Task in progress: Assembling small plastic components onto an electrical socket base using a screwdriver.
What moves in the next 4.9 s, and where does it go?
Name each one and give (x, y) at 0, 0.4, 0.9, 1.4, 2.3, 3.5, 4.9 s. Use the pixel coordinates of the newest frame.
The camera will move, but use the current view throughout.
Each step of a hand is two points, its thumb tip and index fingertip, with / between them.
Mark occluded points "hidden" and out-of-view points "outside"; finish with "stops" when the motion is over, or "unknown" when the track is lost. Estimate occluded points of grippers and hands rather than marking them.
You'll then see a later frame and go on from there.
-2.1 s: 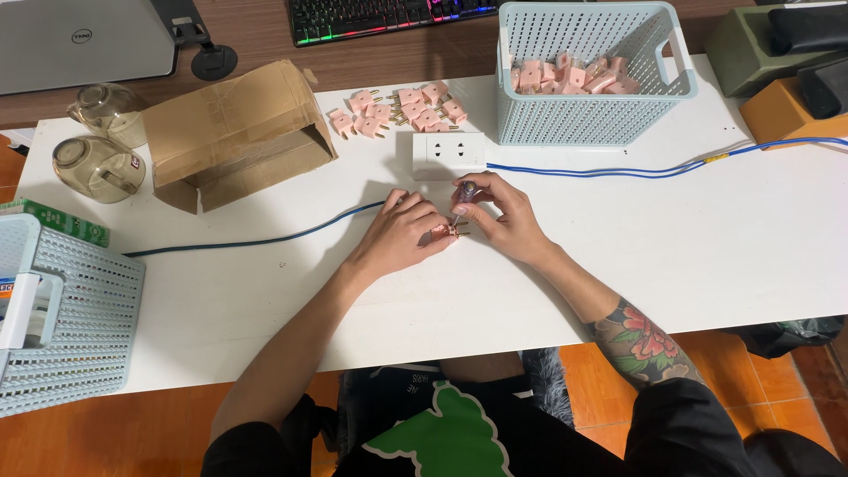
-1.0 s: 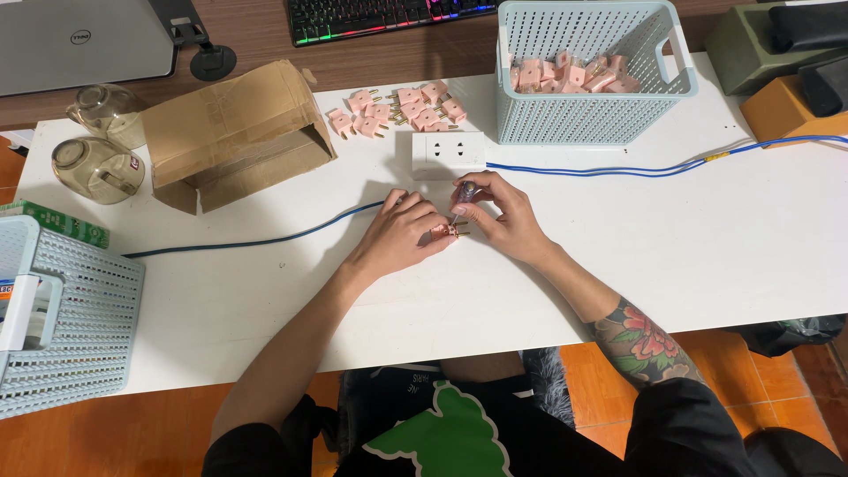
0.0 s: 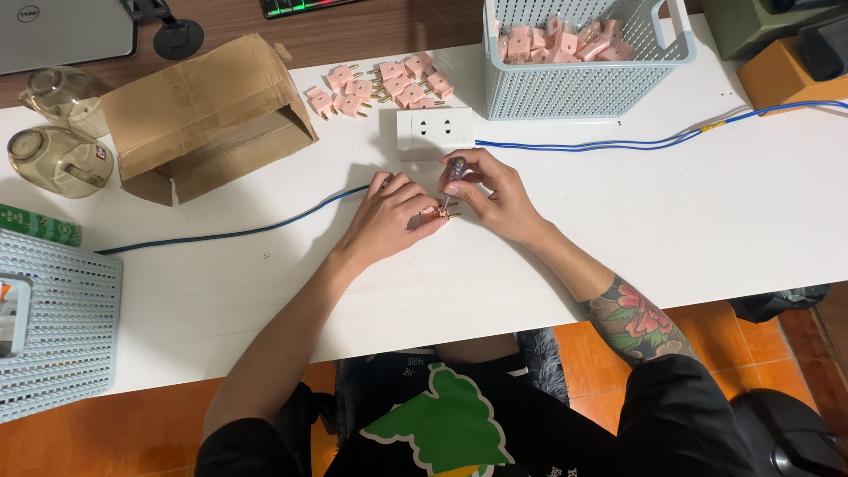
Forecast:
clear-handled tester screwdriver: (453, 176) (456, 184) (454, 187) (452, 186) (451, 185) (448, 184) (490, 129)
left hand: (444, 221)/(434, 207) (444, 221)/(433, 210) (442, 221)/(433, 212) (443, 220)/(432, 210) (443, 221)/(433, 208) (444, 220)/(430, 210) (415, 193)/(410, 179)
right hand: (447, 187)/(446, 161) (448, 195)/(442, 167) (449, 189)/(442, 169) (443, 189)/(437, 167) (449, 183)/(435, 158) (447, 190)/(438, 161) (501, 124)/(517, 109)

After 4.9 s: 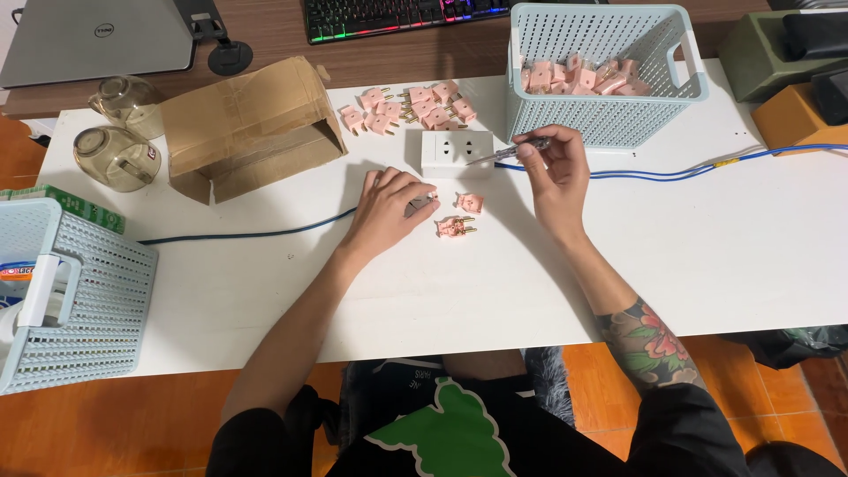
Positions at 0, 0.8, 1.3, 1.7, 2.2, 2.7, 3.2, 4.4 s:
clear-handled tester screwdriver: (511, 150) (489, 174) (472, 183) (474, 184) (473, 179) (471, 175) (455, 184) (455, 184)
left hand: (436, 207)/(431, 193) (431, 204)/(429, 189) (446, 211)/(449, 195) (445, 209)/(444, 187) (411, 215)/(397, 206) (406, 207)/(399, 207) (439, 208)/(431, 208) (440, 205)/(433, 213)
right hand: (521, 145)/(537, 133) (497, 180)/(492, 162) (494, 188)/(485, 177) (491, 189)/(484, 177) (489, 185)/(483, 173) (490, 178)/(485, 170) (454, 212)/(458, 201) (453, 213)/(455, 204)

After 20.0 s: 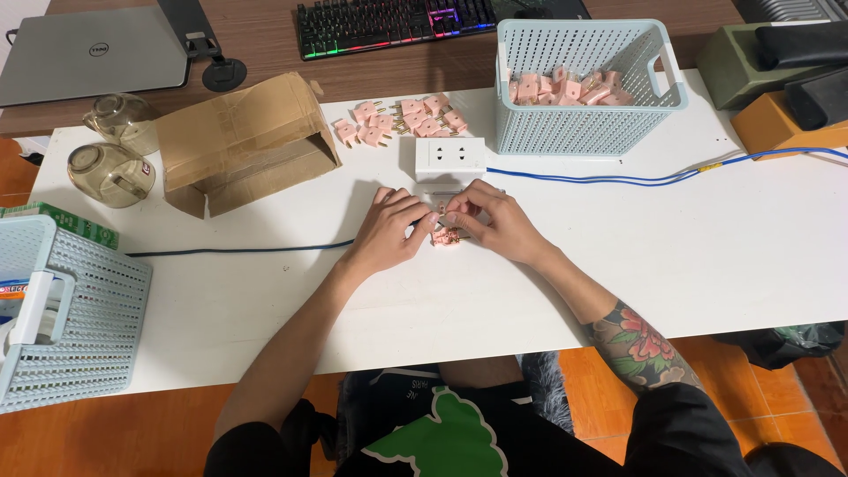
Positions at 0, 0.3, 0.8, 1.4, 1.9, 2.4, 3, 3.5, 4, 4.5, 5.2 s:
dark blue electrical cable: (270, 249) (270, 249) (276, 242) (280, 239) stops

